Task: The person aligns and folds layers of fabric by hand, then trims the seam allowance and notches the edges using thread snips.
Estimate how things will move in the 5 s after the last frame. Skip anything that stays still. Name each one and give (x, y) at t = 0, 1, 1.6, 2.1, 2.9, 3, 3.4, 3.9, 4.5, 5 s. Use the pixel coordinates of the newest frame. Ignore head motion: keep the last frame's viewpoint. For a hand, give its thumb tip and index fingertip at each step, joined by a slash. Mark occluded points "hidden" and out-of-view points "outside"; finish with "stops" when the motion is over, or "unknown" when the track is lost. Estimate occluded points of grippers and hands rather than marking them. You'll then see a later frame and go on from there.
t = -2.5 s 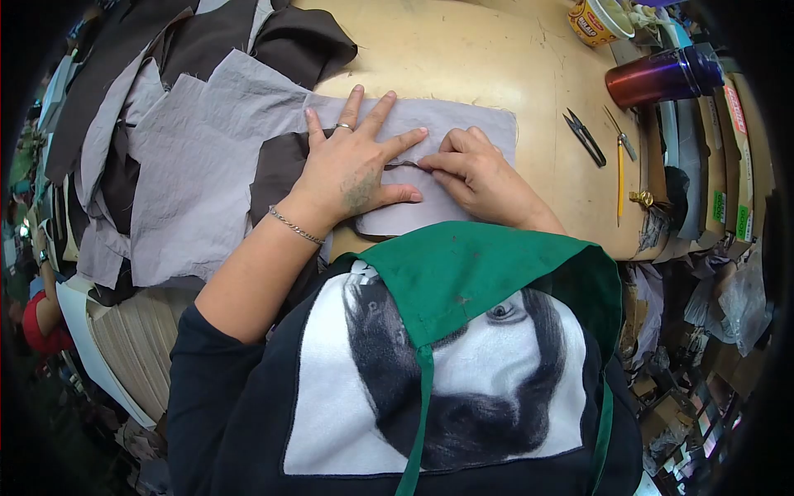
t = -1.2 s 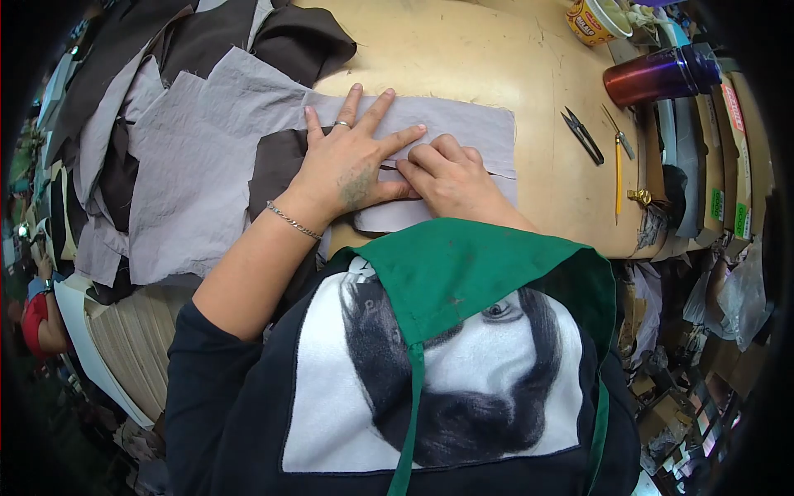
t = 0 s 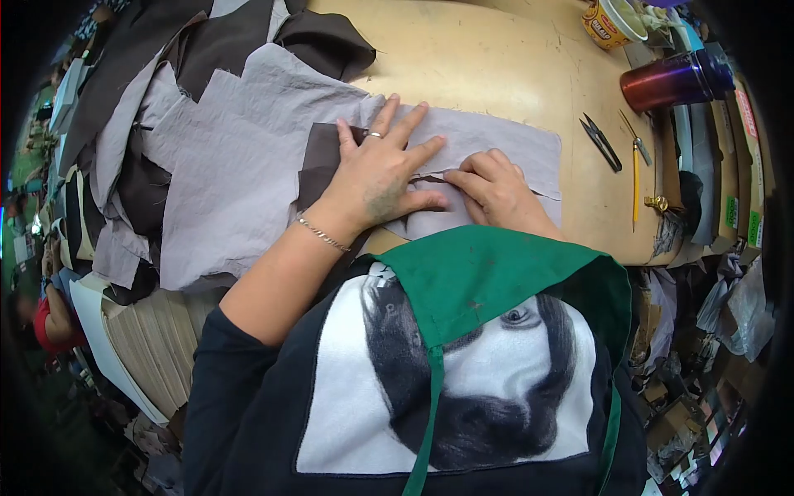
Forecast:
right hand: (469, 197)/(451, 179) (456, 222)/(445, 177) (435, 193)/(417, 174) (439, 195)/(416, 175) (430, 206)/(412, 175) (430, 206)/(412, 176) (426, 210)/(410, 179) (425, 207)/(413, 181) (426, 207)/(412, 178) (424, 209)/(406, 175)

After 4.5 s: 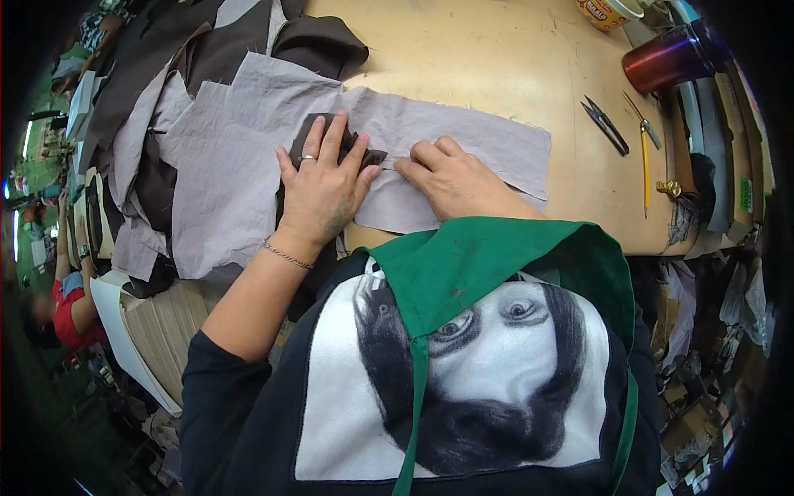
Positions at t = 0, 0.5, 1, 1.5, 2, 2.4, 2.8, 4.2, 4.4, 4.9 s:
left hand: (372, 176)/(369, 139) (376, 178)/(375, 167) (380, 183)/(374, 143) (383, 186)/(374, 139) (380, 189)/(371, 140) (376, 188)/(373, 136) (366, 171)/(368, 144) (357, 173)/(358, 152) (358, 170)/(361, 147) (409, 193)/(413, 169)
right hand: (423, 195)/(409, 167) (422, 197)/(403, 164) (422, 201)/(401, 164) (422, 191)/(385, 158) (423, 175)/(390, 145) (421, 185)/(385, 165) (426, 186)/(384, 164) (429, 184)/(406, 166) (419, 186)/(400, 164) (495, 178)/(479, 159)

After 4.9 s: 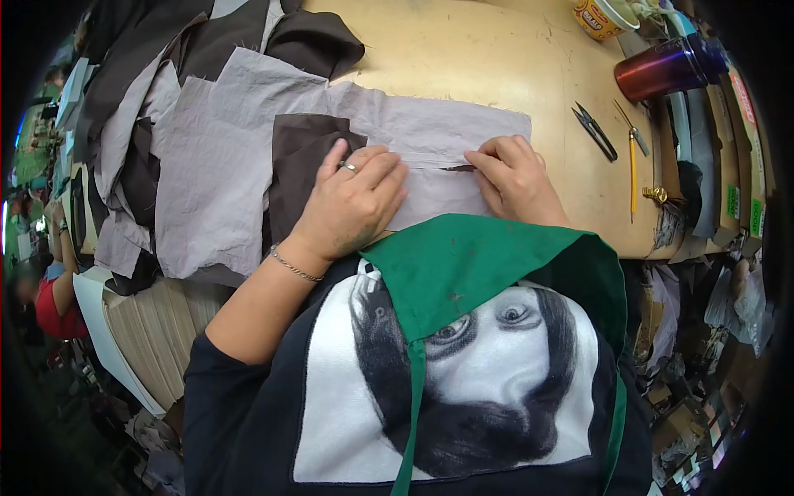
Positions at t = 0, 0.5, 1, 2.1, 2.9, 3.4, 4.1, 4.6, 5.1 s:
left hand: (396, 192)/(401, 169) (401, 192)/(419, 159) (428, 194)/(412, 137) (414, 224)/(437, 199) (428, 184)/(440, 160) (411, 200)/(436, 173) (424, 216)/(447, 193) (425, 217)/(445, 192) (411, 225)/(433, 194)
right hand: (484, 180)/(469, 161) (469, 202)/(461, 171) (451, 182)/(446, 166) (467, 128)/(472, 118) (476, 179)/(466, 164) (478, 208)/(467, 169) (463, 122)/(469, 110) (478, 204)/(462, 172) (476, 220)/(468, 175)

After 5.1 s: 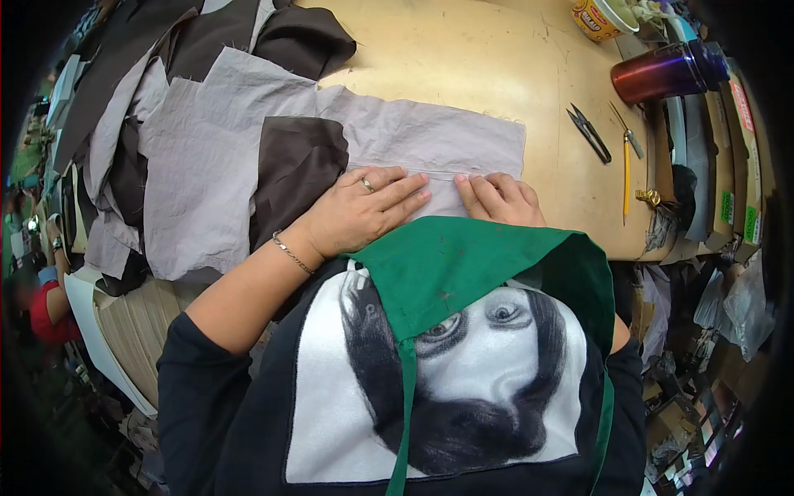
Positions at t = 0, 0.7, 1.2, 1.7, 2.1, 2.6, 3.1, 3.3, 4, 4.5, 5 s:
light gray garment with dark brown lining: (305, 104) (312, 100) (316, 106) (301, 106) (314, 106) (310, 109) (295, 111) (294, 112) (284, 117) stops
left hand: (402, 227)/(424, 195) (446, 214)/(473, 176) (384, 150)/(389, 147) (319, 118)/(355, 109) (427, 209)/(441, 188) (441, 196)/(423, 110) (427, 207)/(416, 119) (428, 206)/(415, 118) (412, 218)/(401, 122) (426, 183)/(427, 129) (420, 191)/(433, 146)
right hand: (467, 222)/(460, 176) (498, 118)/(511, 113) (482, 50)/(483, 37) (431, 47)/(433, 20) (468, 61)/(464, 54) (465, 157)/(459, 138) (434, 147)/(435, 138) (428, 163)/(426, 151) (501, 141)/(497, 128) (496, 159)/(486, 145) (508, 169)/(497, 144)

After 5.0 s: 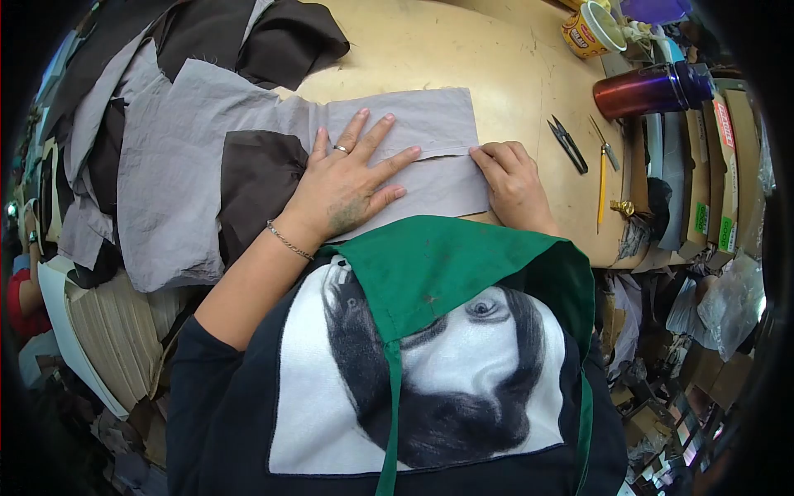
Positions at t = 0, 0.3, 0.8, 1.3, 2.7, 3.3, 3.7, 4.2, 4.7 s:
left hand: (398, 192)/(414, 149) (400, 195)/(415, 156) (412, 194)/(412, 130) unknown
right hand: (486, 175)/(476, 150) (449, 180)/(438, 149) (453, 173)/(433, 149) (437, 172)/(418, 150) (442, 186)/(434, 154) (442, 163)/(430, 153) (421, 173)/(400, 159) (421, 179)/(399, 157) (494, 164)/(481, 143)

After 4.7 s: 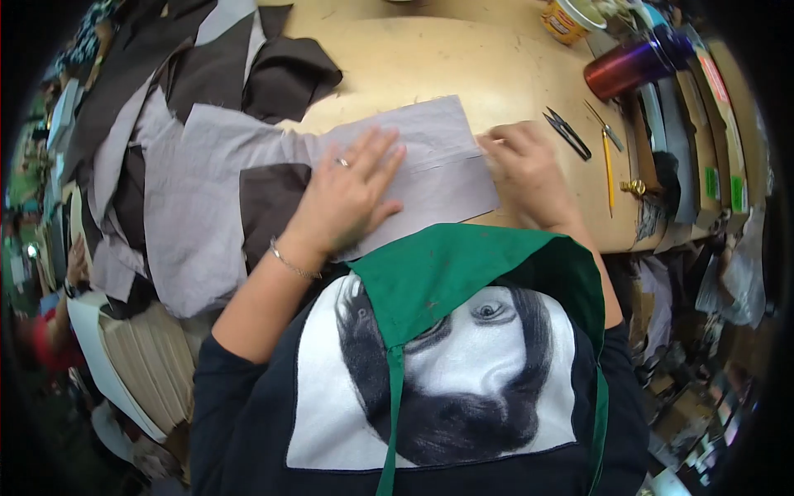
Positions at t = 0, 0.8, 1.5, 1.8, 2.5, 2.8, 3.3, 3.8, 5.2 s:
light gray garment with dark brown lining: (282, 148) (287, 150) (283, 154) (286, 155) (247, 165) (276, 165) (270, 160) (295, 142) (340, 136)
left hand: (396, 211)/(398, 150) (384, 230)/(379, 182) (416, 241)/(422, 191) (410, 203)/(412, 190) (250, 162)/(295, 138) (352, 227)/(330, 187) (271, 162)/(312, 142) (380, 163)/(368, 132) unknown
right hand: (493, 164)/(477, 146) (490, 172)/(488, 143) (464, 188)/(469, 175) (502, 169)/(504, 155) (388, 88)/(371, 84) (391, 75)/(377, 78) (340, 85)/(328, 89) (441, 41)/(429, 33) (477, 153)/(493, 121)

